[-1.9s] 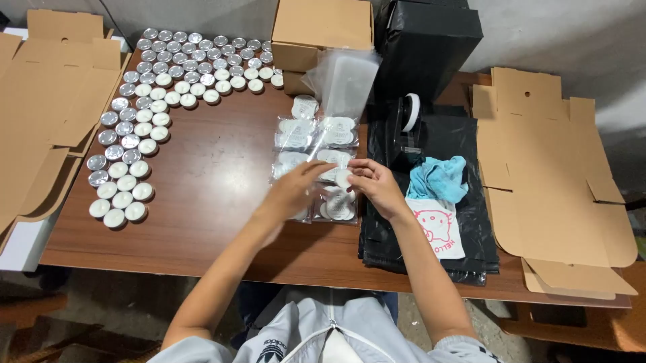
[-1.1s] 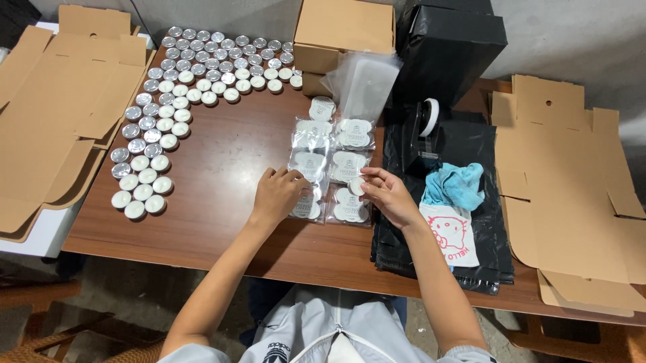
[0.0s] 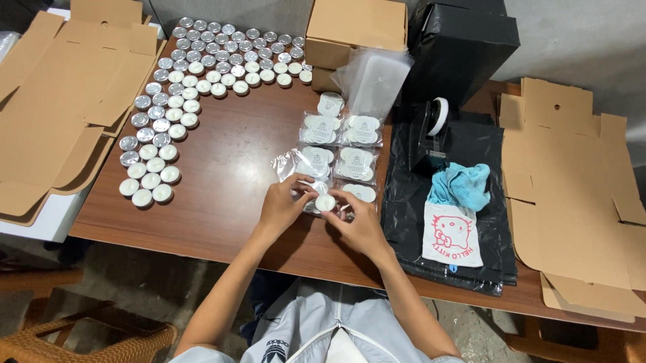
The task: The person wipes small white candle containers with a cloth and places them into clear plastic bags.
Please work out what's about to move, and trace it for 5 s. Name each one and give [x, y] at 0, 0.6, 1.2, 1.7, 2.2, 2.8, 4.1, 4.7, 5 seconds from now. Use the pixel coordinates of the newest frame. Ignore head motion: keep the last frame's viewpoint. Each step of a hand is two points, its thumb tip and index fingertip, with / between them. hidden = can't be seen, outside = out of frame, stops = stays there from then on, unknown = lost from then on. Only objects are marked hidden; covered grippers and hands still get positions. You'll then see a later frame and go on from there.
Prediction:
white tealight candle: [325, 203] [324, 202] [323, 197] [320, 195] [317, 188] [317, 188] [321, 196] [325, 192] [325, 190]
clear plastic bag: [301, 173] [295, 175] [294, 177] [299, 180] [308, 182] [309, 188] [311, 207] [316, 207] [317, 207]
left hand: [315, 197]/[315, 185] [313, 193]/[312, 182] [317, 200]/[318, 189] [320, 204]/[320, 196] [306, 219]/[308, 203] [294, 204]/[298, 202] [313, 199]/[289, 163] [322, 198]/[318, 177] [317, 196]/[303, 171]
right hand: [323, 217]/[329, 193] [324, 212]/[332, 194] [320, 212]/[331, 187] [327, 207]/[322, 185] [328, 203]/[332, 199] [332, 207]/[335, 208] [315, 211]/[335, 184] [324, 205]/[335, 175] [321, 208]/[342, 170]

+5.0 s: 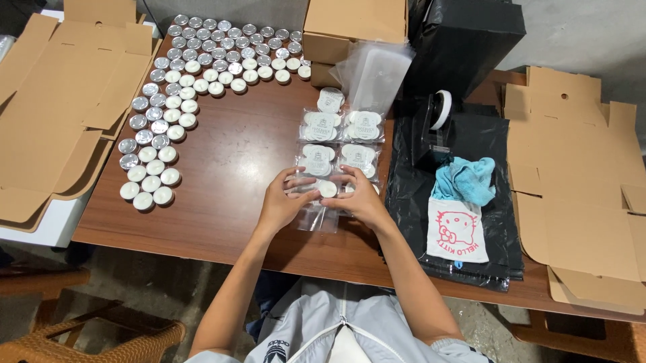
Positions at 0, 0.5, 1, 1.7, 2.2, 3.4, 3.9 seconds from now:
white tealight candle: [327, 189] [324, 184] [322, 182] [321, 183] [318, 182] [311, 183] [324, 180]
white tealight candle: [176, 132] [176, 132] [176, 132] [176, 132] [176, 132] [198, 145] [303, 138]
clear plastic bag: [319, 206] [320, 207] [313, 206] [313, 204] [309, 203] [302, 207] [317, 192]
left hand: [319, 195]/[304, 170] [317, 195]/[304, 170] [319, 190]/[308, 169] [318, 195]/[298, 163] [315, 202]/[297, 171] [212, 150]/[196, 142] [310, 152]/[304, 130]
right hand: [323, 207]/[343, 167] [325, 198]/[340, 169] [324, 199]/[335, 169] [327, 197]/[348, 165] [320, 195]/[318, 187] [314, 195]/[312, 186] [448, 186]/[488, 166]

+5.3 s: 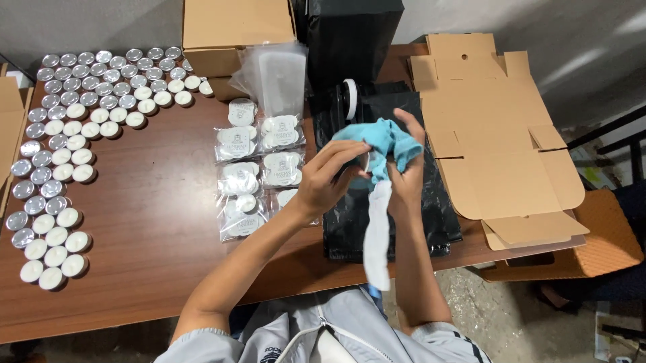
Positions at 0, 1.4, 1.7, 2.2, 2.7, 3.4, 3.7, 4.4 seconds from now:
white tealight candle: [364, 161] [344, 147] [353, 152] [345, 142] [356, 145] [350, 155] [353, 153] [359, 148]
blue and white Hello Kitty cloth: [384, 161] [368, 159] [376, 189] [360, 189] [357, 191] [371, 171] [368, 176] [372, 166]
left hand: [369, 165]/[368, 144] [352, 154]/[356, 131] [361, 158]/[368, 144] [348, 151]/[354, 130] [361, 156]/[363, 130] [353, 160]/[363, 138] [356, 160]/[362, 136] [364, 159]/[364, 133]
right hand: [380, 151]/[389, 116] [375, 140]/[365, 132] [368, 140]/[364, 156] [352, 176]/[360, 166] [363, 162]/[366, 153] [373, 156]/[368, 149] [361, 173]/[354, 167] [378, 153]/[365, 145]

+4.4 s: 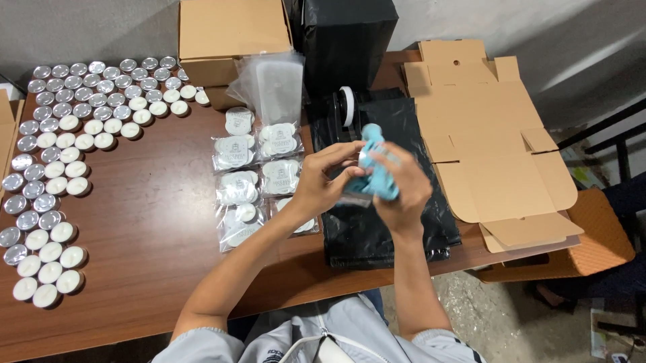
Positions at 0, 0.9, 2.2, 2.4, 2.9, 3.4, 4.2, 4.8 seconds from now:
white tealight candle: [245, 213] [245, 213] [245, 213] [245, 213] hidden hidden [245, 214] [266, 215]
white tealight candle: [363, 158] [354, 163] [355, 155] [353, 161] [340, 165] [256, 174] [294, 194] [302, 202]
clear plastic bag: [240, 229] [240, 229] [240, 229] [240, 229] [240, 229] [240, 229] [246, 239] [266, 239]
blue and white Hello Kitty cloth: [373, 173] [366, 175] [363, 203] [362, 208] [356, 192] [382, 180] [388, 177] [388, 177]
left hand: [365, 167]/[365, 141] [362, 167]/[370, 153] [353, 161]/[359, 140] [351, 165]/[356, 143] [337, 178]/[350, 155] [265, 185]/[261, 154] [243, 219]/[227, 204] [260, 219]/[261, 204]
right hand: [379, 161]/[366, 153] [364, 178]/[361, 185] [364, 184]/[355, 183] [369, 195]/[352, 193] [358, 176]/[359, 174] [363, 185]/[374, 163] [294, 191]/[294, 177] [302, 197]/[302, 181]

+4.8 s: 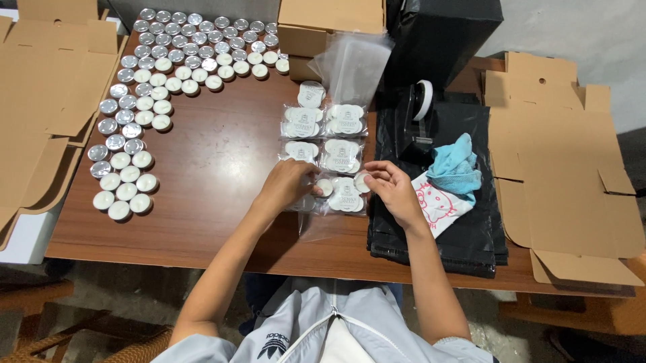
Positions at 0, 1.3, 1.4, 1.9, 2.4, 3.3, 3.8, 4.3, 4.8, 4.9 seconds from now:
white tealight candle: [323, 188] [357, 190] [358, 191] [361, 194] [369, 197] [419, 190] [451, 180] stops
white tealight candle: [362, 183] [379, 199] [378, 201] [370, 202] [372, 202] [404, 192] [427, 210] [405, 216] stops
clear plastic bag: [319, 210] [346, 210] [347, 210] [344, 211] [347, 213] [385, 196] [400, 192] [401, 186] stops
left hand: [315, 191]/[319, 176] [347, 198]/[349, 181] [343, 192]/[330, 174] [337, 187]/[319, 181] [333, 183]/[326, 183] [386, 188]/[371, 182] [379, 217]/[379, 201] [384, 202]/[386, 198] [394, 205]/[394, 196] [394, 204]/[394, 196]
right hand: [364, 178]/[366, 163] [379, 199]/[378, 183] [378, 203]/[378, 185] [371, 201]/[366, 188] [372, 202]/[368, 189] [407, 192]/[402, 183] [429, 207]/[425, 199] [397, 223]/[402, 211] [396, 220]/[402, 212] [396, 216]/[406, 212]

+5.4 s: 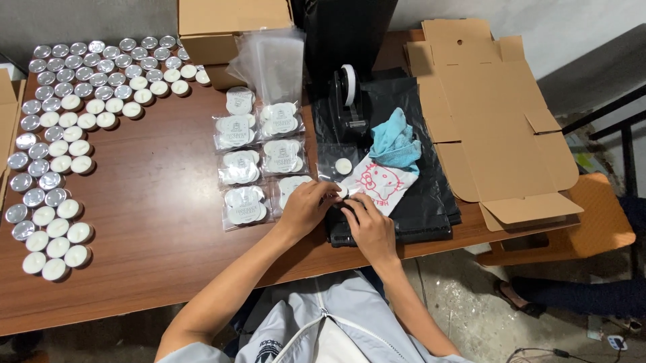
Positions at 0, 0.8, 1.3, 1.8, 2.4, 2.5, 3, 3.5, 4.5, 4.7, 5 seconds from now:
white tealight candle: [343, 194] [346, 166] [347, 157] [346, 161] [345, 159] [346, 160] [344, 159] [343, 159] [327, 169] stops
white tealight candle: [82, 164] [82, 164] [82, 164] [82, 164] [82, 164] [82, 164] [82, 164] [82, 164] [98, 165] [128, 173] [161, 182]
clear plastic bag: [339, 171] [337, 170] [337, 170] [341, 175] [336, 173] [336, 174] [335, 174] [333, 175] [309, 173] stops
left hand: [336, 198]/[336, 190] [336, 197]/[336, 190] [336, 197]/[336, 190] [339, 205]/[335, 203] [341, 203]/[337, 203] [339, 203]/[336, 204] [341, 205]/[335, 204] [343, 210]/[336, 201] [124, 179]/[95, 165] [145, 179]/[123, 172] [173, 189]/[152, 170]
right hand: [343, 210]/[346, 204] [347, 207]/[339, 181] [348, 207]/[343, 176] [344, 180]/[345, 179] [340, 173]/[339, 171] [341, 175]/[342, 170] [337, 180]/[336, 174] [339, 181]/[336, 163] [289, 193]/[278, 181] [241, 210]/[226, 198] [188, 190]/[163, 174]

